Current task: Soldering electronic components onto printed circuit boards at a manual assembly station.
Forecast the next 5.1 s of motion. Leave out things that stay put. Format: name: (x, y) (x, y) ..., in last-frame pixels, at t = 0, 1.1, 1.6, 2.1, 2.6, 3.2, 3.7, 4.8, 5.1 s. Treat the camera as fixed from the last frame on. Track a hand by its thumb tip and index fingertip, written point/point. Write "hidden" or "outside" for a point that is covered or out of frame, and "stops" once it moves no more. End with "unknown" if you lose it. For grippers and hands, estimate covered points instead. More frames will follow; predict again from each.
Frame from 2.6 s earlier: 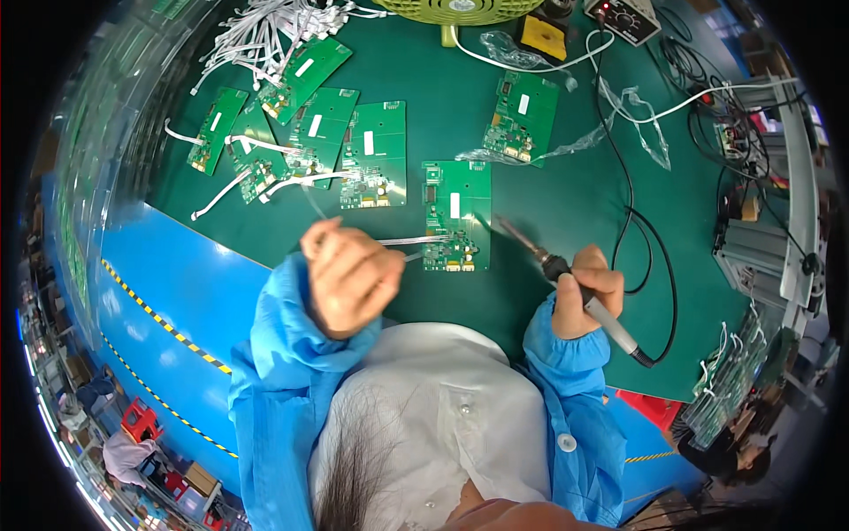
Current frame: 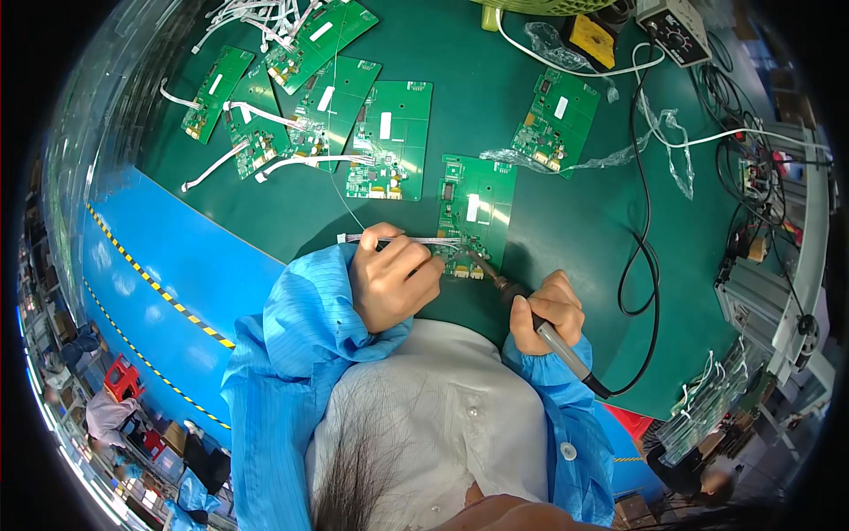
soldering iron: (528, 311) hidden (530, 307) (530, 308) (575, 300) (567, 304) (560, 304) (534, 306) (532, 305)
thin solder wire: (341, 196) (343, 196) (343, 192) (343, 192) (322, 140) hidden hidden hidden hidden
left hand: (428, 266)/(432, 268) (432, 264)/(438, 265) (433, 261)/(438, 261) (432, 260)/(437, 260) (369, 199)/(377, 173) (445, 244)/(451, 244) stops

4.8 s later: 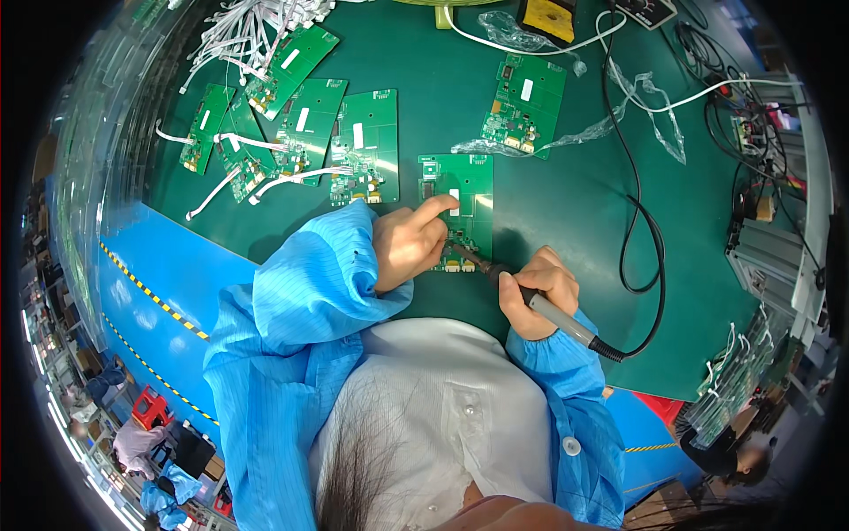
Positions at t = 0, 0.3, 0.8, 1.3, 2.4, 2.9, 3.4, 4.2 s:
soldering iron: (523, 291) (521, 290) (541, 294) (616, 275) (626, 259) (630, 263) (652, 231) (686, 173)
green circuit board with white cable: (458, 212) (457, 212) (456, 212) (457, 212) (439, 202) (405, 169) (431, 120) (417, 164)
green circuit board: (524, 105) (524, 105) (524, 105) (524, 105) (524, 105) (524, 105) (537, 105) (522, 212)
left hand: (430, 237)/(434, 236) (430, 237)/(434, 236) (431, 238)/(435, 237) (431, 241)/(432, 236) (479, 298)/(490, 267) (461, 252)/(463, 235) (541, 194)/(538, 143) (476, 269)/(494, 239)
right hand: (503, 275)/(521, 284) (501, 273)/(519, 282) (518, 277)/(536, 284) (625, 264)/(630, 277) (634, 250)/(639, 263) (640, 250)/(637, 262) (633, 207)/(632, 198) (683, 158)/(680, 150)

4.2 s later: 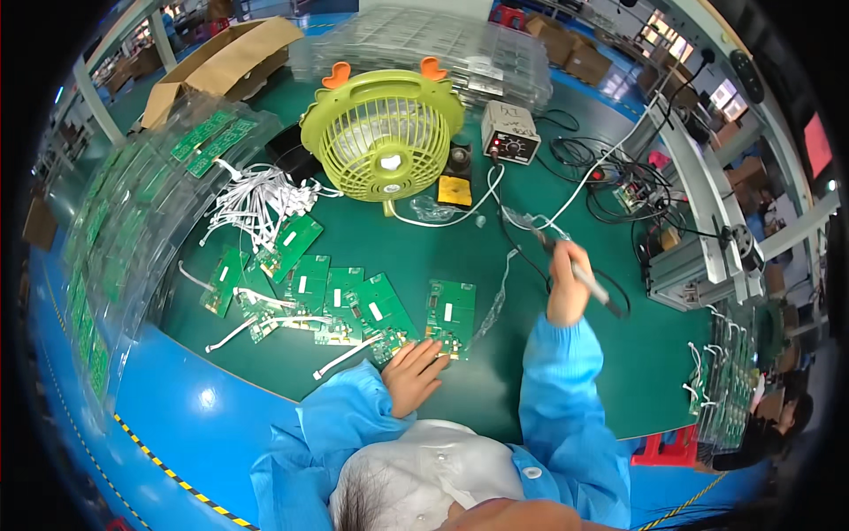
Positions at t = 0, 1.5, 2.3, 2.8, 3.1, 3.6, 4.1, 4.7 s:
soldering iron: (564, 258) (558, 317) (560, 316) (568, 316) (577, 313) (583, 315) (583, 316) (612, 326)
green circuit board with white cable: (385, 316) (371, 317) (366, 375) (385, 384) (389, 362) (393, 322) (275, 195) (178, 109)
green circuit board with white cable: (341, 304) (341, 304) (341, 304) (345, 361) (340, 342) (302, 278) (269, 209) (169, 117)
left hand: (441, 383)/(448, 356) (356, 364)/(374, 343) (391, 398)/(407, 384) (351, 414)/(369, 410) (358, 389)/(373, 378) (361, 339)/(374, 322) (216, 206)/(214, 189) (148, 125)/(157, 129)
right hand: (557, 249)/(555, 245) (562, 316)/(560, 305) (560, 312)/(556, 300) (576, 321)/(573, 309) (590, 317)/(583, 303) (594, 319)/(586, 305) (595, 320)/(587, 307) (622, 339)/(617, 321)

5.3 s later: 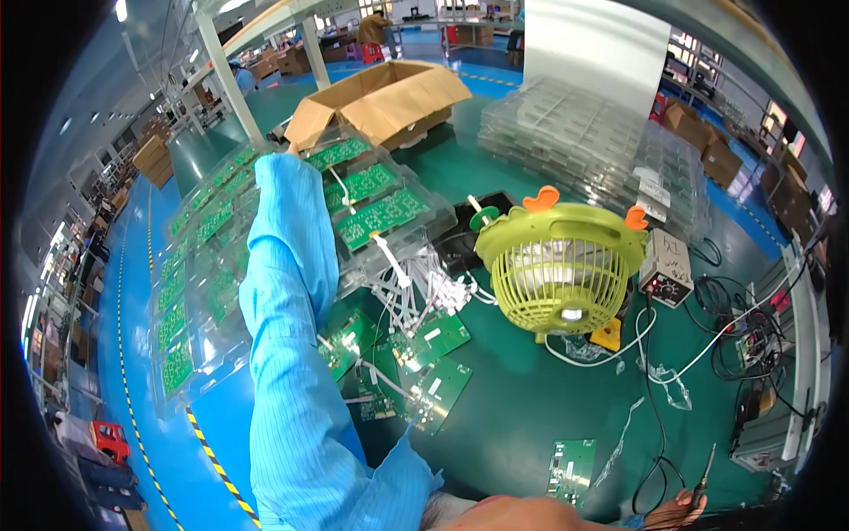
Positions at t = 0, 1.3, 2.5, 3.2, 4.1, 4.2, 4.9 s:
soldering iron: (698, 494) hidden (693, 506) (683, 494) (669, 484) (670, 483) (660, 489)
left hand: (284, 146)/(287, 157) (340, 154)/(322, 152) (314, 158)/(306, 149) (388, 354)/(398, 347) (409, 297)/(407, 293) (410, 294)/(408, 289) (421, 262)/(422, 250)

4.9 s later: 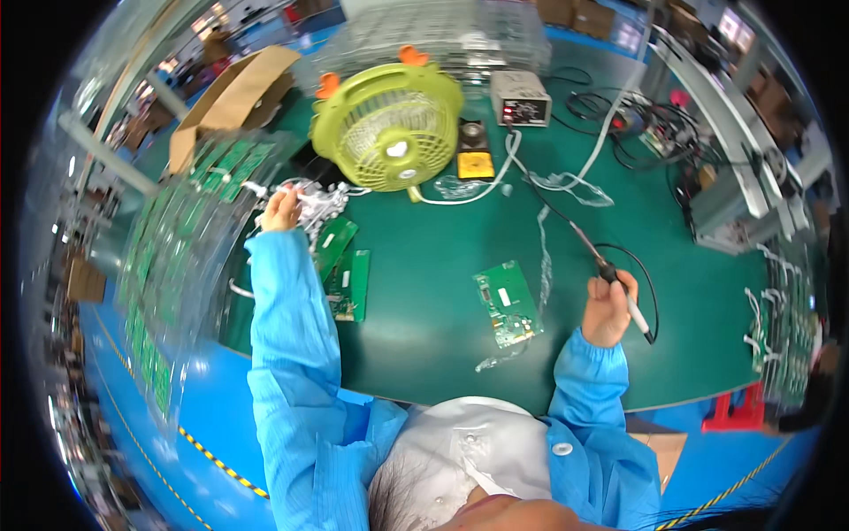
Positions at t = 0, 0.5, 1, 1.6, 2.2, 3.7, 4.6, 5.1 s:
soldering iron: (614, 281) (609, 281) (570, 295) (535, 309) (532, 303) (540, 312) (527, 318) (524, 318)
green circuit board: (508, 303) (509, 299) (468, 278) (470, 280) (470, 280) (480, 295) stops
white ribbon cable: (300, 196) (491, 325) (443, 332) (496, 332) (417, 286) (426, 299) stops
left hand: (294, 191)/(293, 183) (516, 346)/(521, 342) (465, 330)/(468, 322) (498, 343)/(502, 335) (437, 293)/(439, 292) (457, 319)/(455, 316) stops
right hand: (616, 286)/(621, 270) (609, 284)/(614, 270) (563, 301)/(569, 283) (509, 331)/(521, 311) (520, 315)/(523, 294) (517, 297)/(532, 306) (500, 306)/(515, 314) (498, 307)/(511, 315)

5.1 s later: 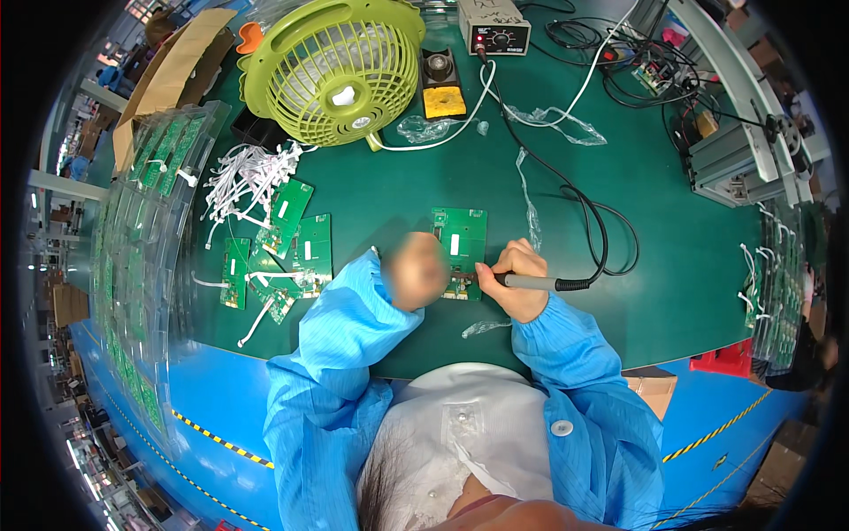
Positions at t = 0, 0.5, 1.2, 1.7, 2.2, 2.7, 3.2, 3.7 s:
soldering iron: (512, 280) (511, 281) (526, 274) (524, 272) (536, 249) (507, 203) (506, 182) (472, 159)
green circuit board: (459, 254) (459, 253) (459, 253) (456, 255) (444, 232) (400, 199) stops
white ribbon cable: (401, 260) (400, 260) (400, 259) (399, 254) (390, 228) (377, 211) hidden hidden
right hand: (481, 268)/(497, 277) (480, 269)/(496, 279) (496, 258)/(515, 269) (497, 253)/(515, 266) (512, 227)/(530, 241) (479, 183)/(500, 197) (472, 171)/(494, 181) (442, 164)/(462, 162)

